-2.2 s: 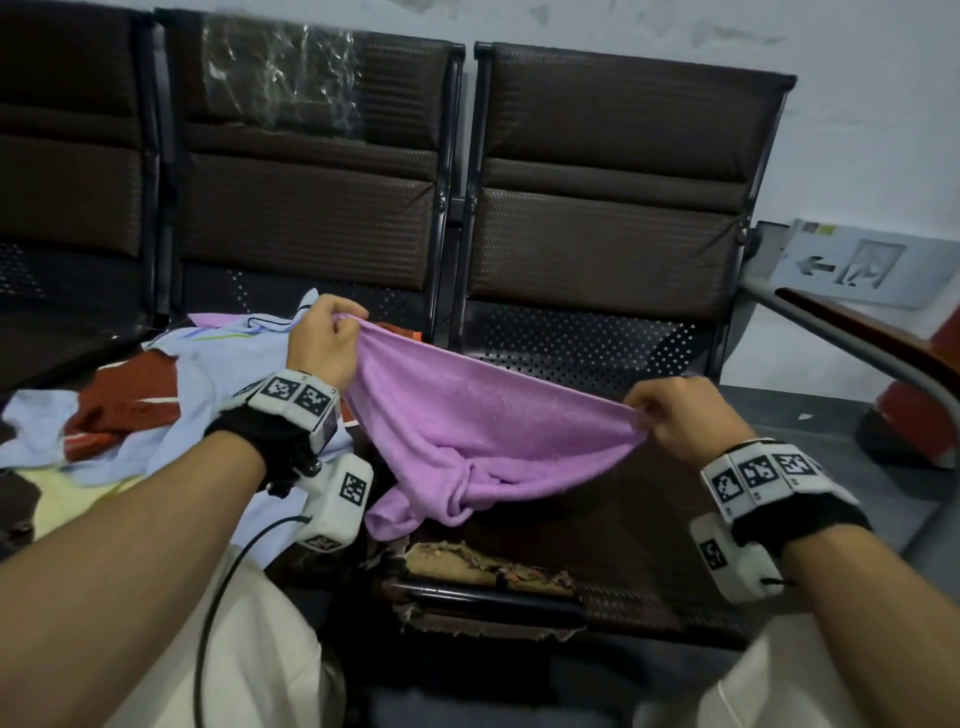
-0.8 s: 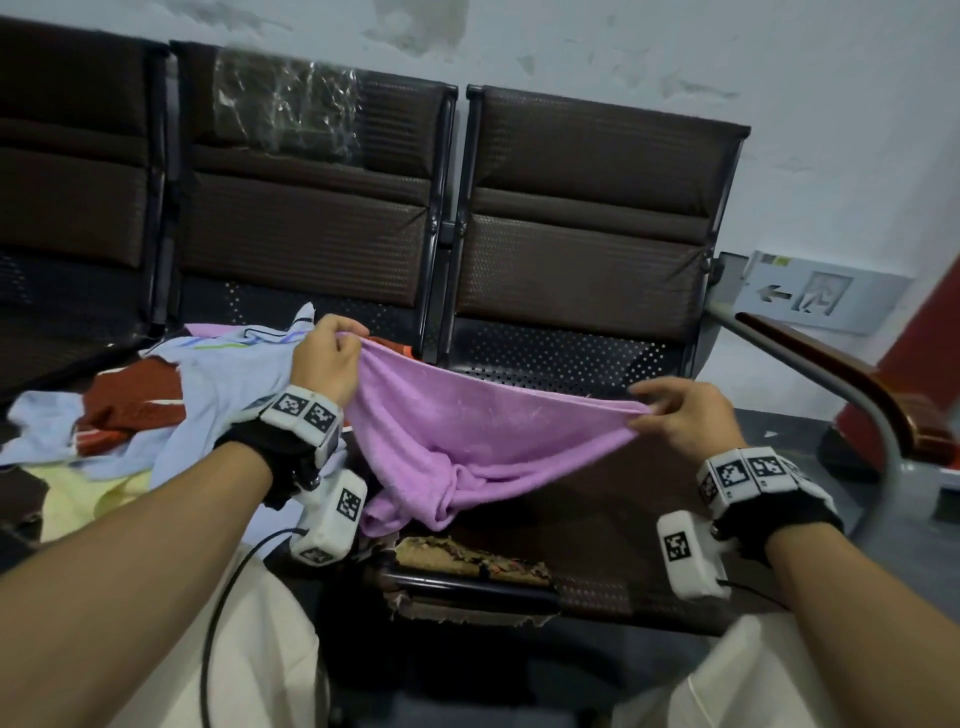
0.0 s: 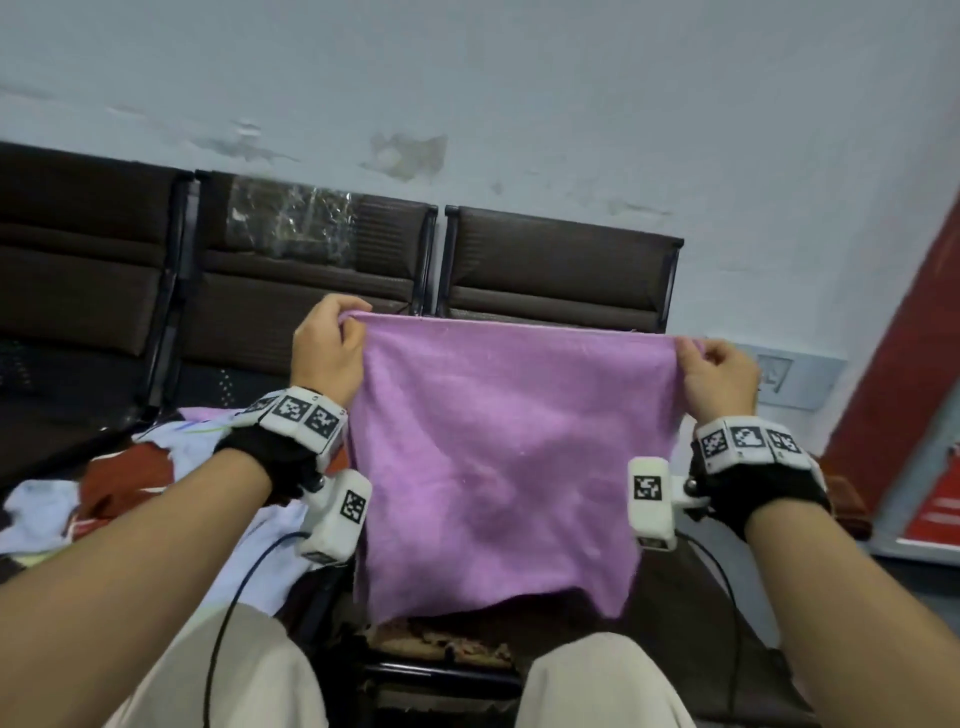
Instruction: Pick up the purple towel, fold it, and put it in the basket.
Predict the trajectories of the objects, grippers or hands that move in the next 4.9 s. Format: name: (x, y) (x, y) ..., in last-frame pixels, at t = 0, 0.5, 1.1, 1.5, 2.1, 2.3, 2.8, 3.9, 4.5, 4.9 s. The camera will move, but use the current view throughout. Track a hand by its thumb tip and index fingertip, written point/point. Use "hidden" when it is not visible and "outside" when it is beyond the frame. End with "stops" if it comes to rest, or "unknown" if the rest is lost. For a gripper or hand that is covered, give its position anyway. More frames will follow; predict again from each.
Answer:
purple towel: (507, 462) (493, 518) (476, 553) (469, 554) (471, 556) (471, 552) (470, 547) (495, 471) (514, 525) (504, 608)
left hand: (346, 326)/(365, 309) (385, 401)/(390, 393) (427, 437)/(434, 435) (454, 457)/(462, 455) (466, 465)/(473, 462) (444, 448)/(460, 445) (459, 424)/(458, 443) (453, 334)/(450, 340) (467, 474)/(474, 475) (454, 556)/(468, 558)
right hand: (679, 338)/(677, 351) (628, 428)/(624, 433) (516, 478)/(507, 467) (467, 465)/(471, 471) (463, 471)/(475, 469) (468, 475)/(480, 479) (502, 499)/(511, 494) (548, 339)/(552, 344) (557, 498)/(561, 503) (550, 583)/(560, 588)

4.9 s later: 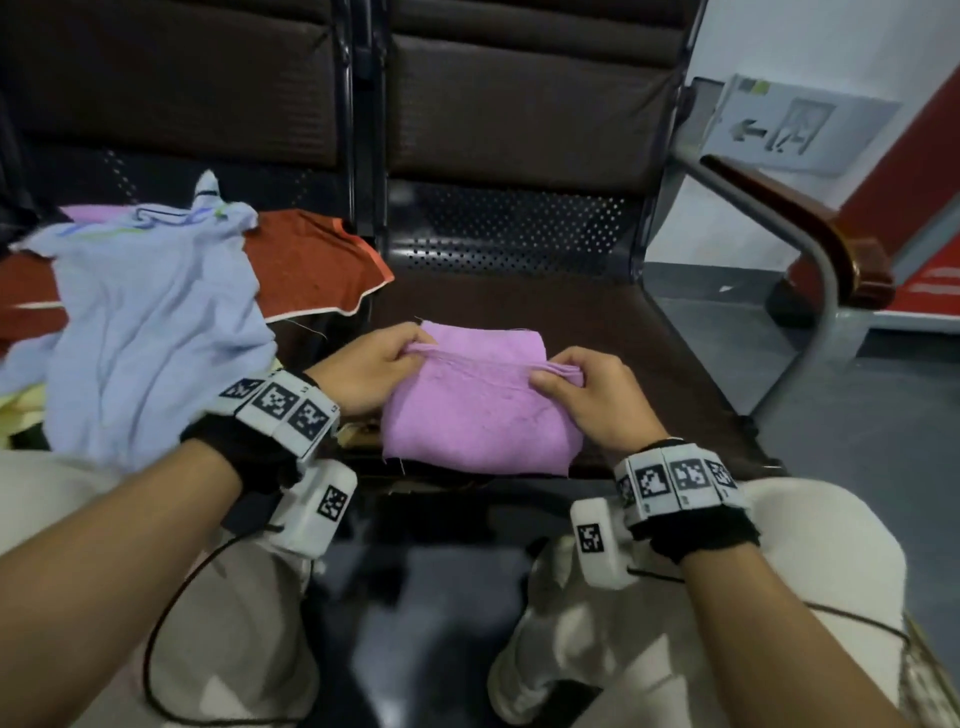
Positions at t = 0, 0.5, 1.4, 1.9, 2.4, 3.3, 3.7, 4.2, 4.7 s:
purple towel: (480, 402) (479, 381) (481, 369) (474, 356) (474, 361) (722, 246) (959, 368) outside outside
left hand: (421, 354)/(437, 355) (431, 332)/(429, 308) (426, 368)/(441, 357) (425, 332)/(435, 324) (436, 333)/(426, 337) (659, 274)/(665, 249) (862, 357)/(856, 342) (794, 707)/(783, 683) (771, 701)/(762, 694)
right hand: (530, 375)/(541, 379) (522, 335)/(528, 320) (518, 423)/(510, 357) (510, 340)/(526, 335) (501, 342)/(516, 350) (834, 130)/(829, 146) outside (928, 724)/outside outside

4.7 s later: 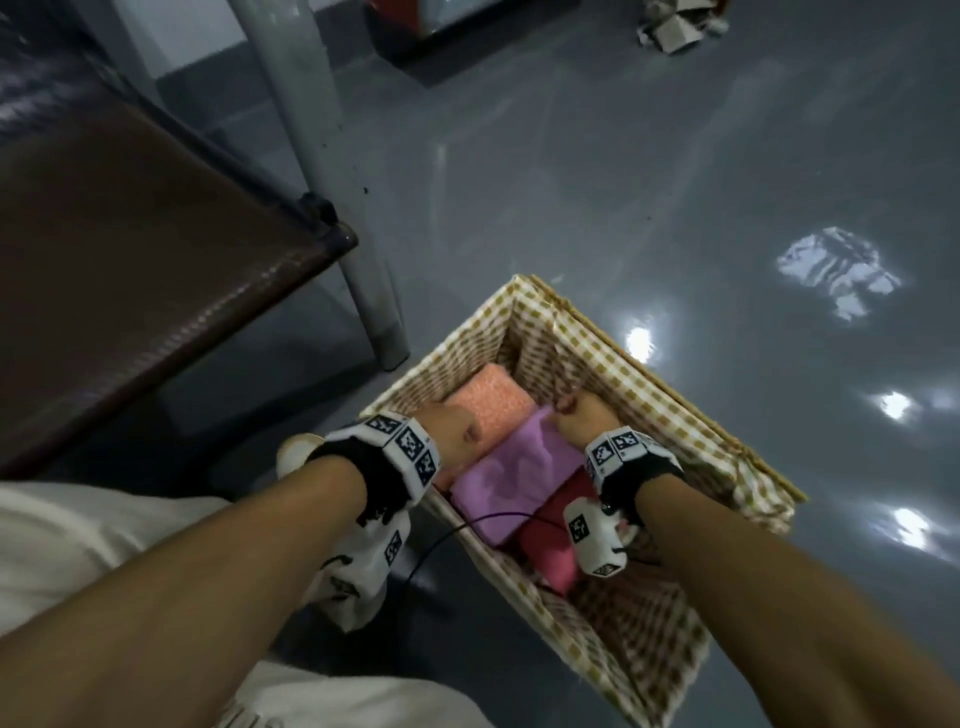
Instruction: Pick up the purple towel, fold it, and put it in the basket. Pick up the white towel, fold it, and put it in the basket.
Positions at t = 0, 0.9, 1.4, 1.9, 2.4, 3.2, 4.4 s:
left hand: (479, 441)/(480, 435) outside outside outside outside outside outside
right hand: (547, 416)/(553, 419) outside outside outside outside outside outside

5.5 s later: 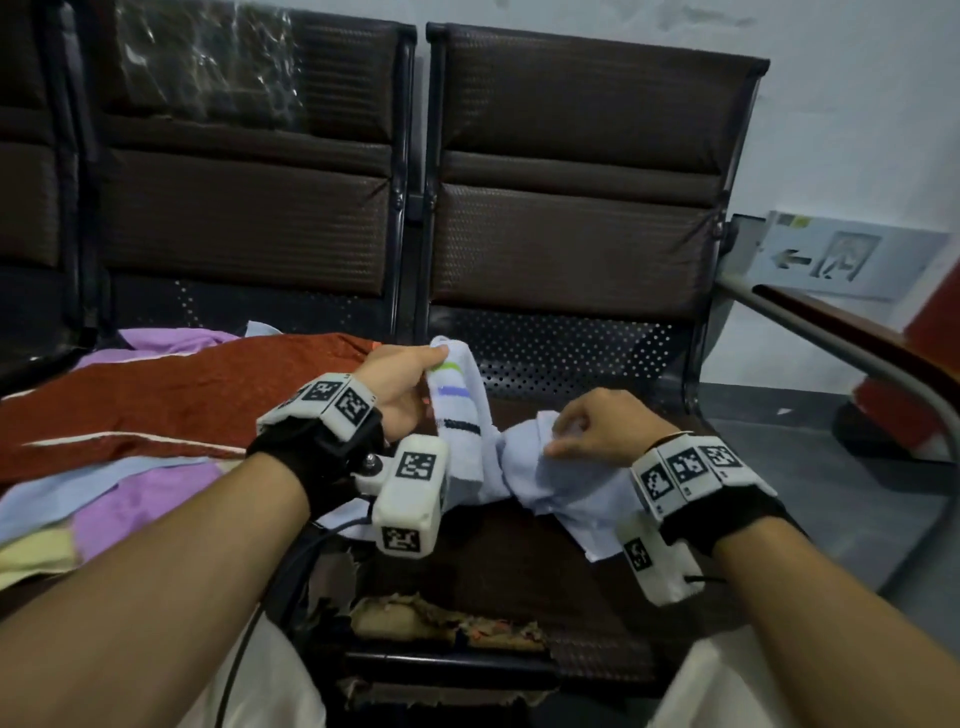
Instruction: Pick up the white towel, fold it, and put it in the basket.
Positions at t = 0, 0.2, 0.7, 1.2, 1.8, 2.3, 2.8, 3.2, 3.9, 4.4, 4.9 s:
white towel with colored stripes: (510, 458) (503, 465) (485, 448) (497, 415) (471, 446) (473, 447) (478, 453) (486, 459) (439, 457) (425, 467) (433, 472)
left hand: (454, 351)/(464, 364) (445, 349)/(454, 369) (477, 359)/(490, 386) (446, 316)/(445, 339) (426, 322)/(419, 351) (445, 336)/(453, 339) (444, 362)/(451, 366) (475, 354)/(487, 373) (313, 338)/(333, 340) (285, 358)/(295, 355) (290, 369)/(292, 358)
right hand: (543, 445)/(557, 443) (546, 438)/(573, 447) (501, 380)/(503, 396) (550, 350)/(532, 323) (481, 387)/(482, 384) (486, 405)/(469, 378) (479, 365)/(487, 371) (477, 368)/(488, 377) (502, 470)/(538, 460) (560, 463)/(561, 421) (562, 458)/(586, 445)

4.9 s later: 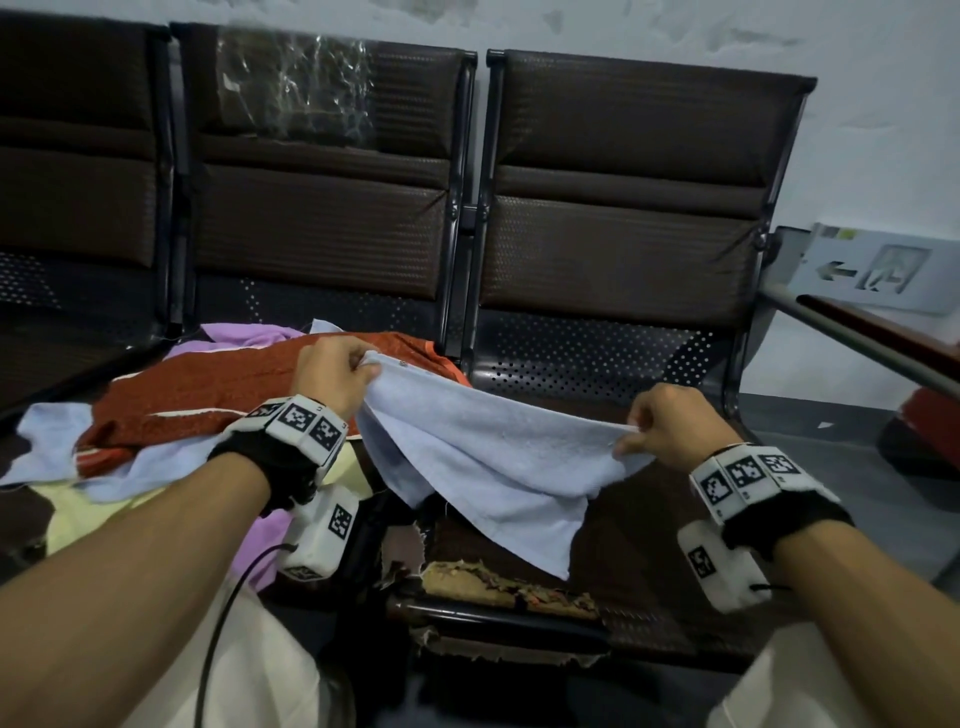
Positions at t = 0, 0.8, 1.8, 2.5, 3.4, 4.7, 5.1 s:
white towel with colored stripes: (495, 455) (578, 358) (545, 470) (545, 471) (558, 489) (555, 481) (568, 483)
left hand: (373, 358)/(373, 349) (385, 154)/(391, 165) (477, 312)/(487, 337) (475, 323)/(480, 354) (562, 361)/(572, 386) (513, 342)/(509, 372) (537, 345)/(524, 374)
right hand: (612, 448)/(636, 437) (830, 171)/(829, 172) (615, 376)/(607, 354) (602, 364)/(612, 384) (554, 373)/(566, 388) (625, 432)/(677, 438) (659, 416)/(693, 426)

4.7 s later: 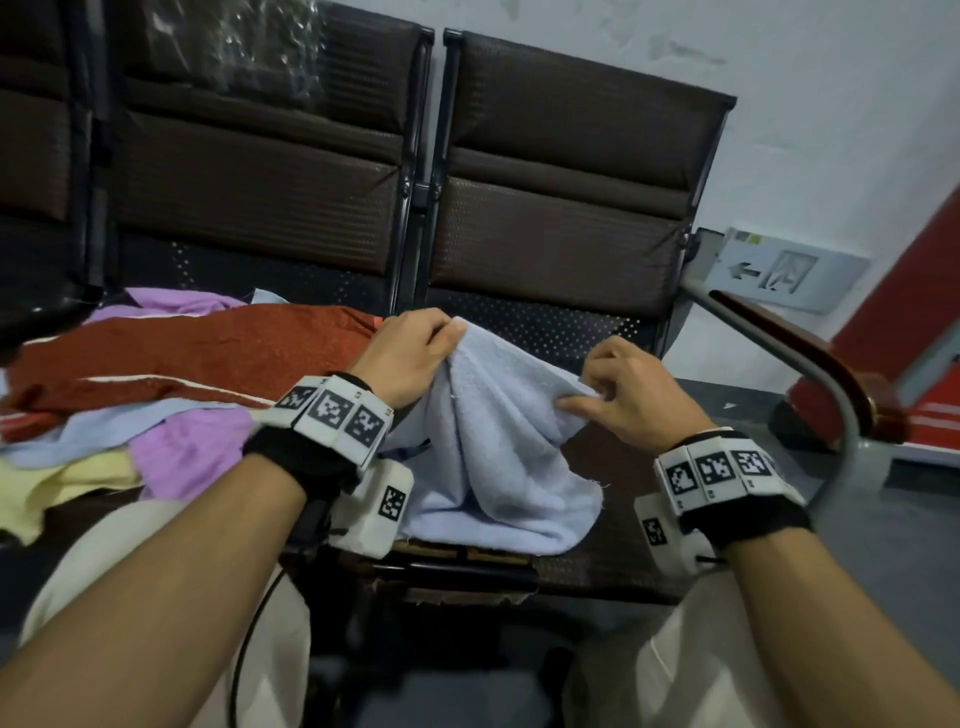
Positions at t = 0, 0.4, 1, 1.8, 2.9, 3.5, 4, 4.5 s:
white towel with colored stripes: (495, 443) (506, 445) (595, 366) (536, 308) (502, 483) (513, 465) (502, 450) (497, 442)
left hand: (463, 317)/(458, 345) (483, 321)/(472, 347) (499, 141)/(488, 188) (485, 230)/(502, 243) (457, 434)/(451, 413) (469, 469)/(463, 467) (463, 421)/(465, 420) (474, 431)/(478, 408)
right hand: (557, 401)/(599, 406) (586, 388)/(613, 396) (668, 213)/(692, 190) (604, 327)/(602, 305) (529, 485)/(542, 474) (548, 470)/(555, 471) (542, 433)/(551, 429) (521, 404)/(531, 417)

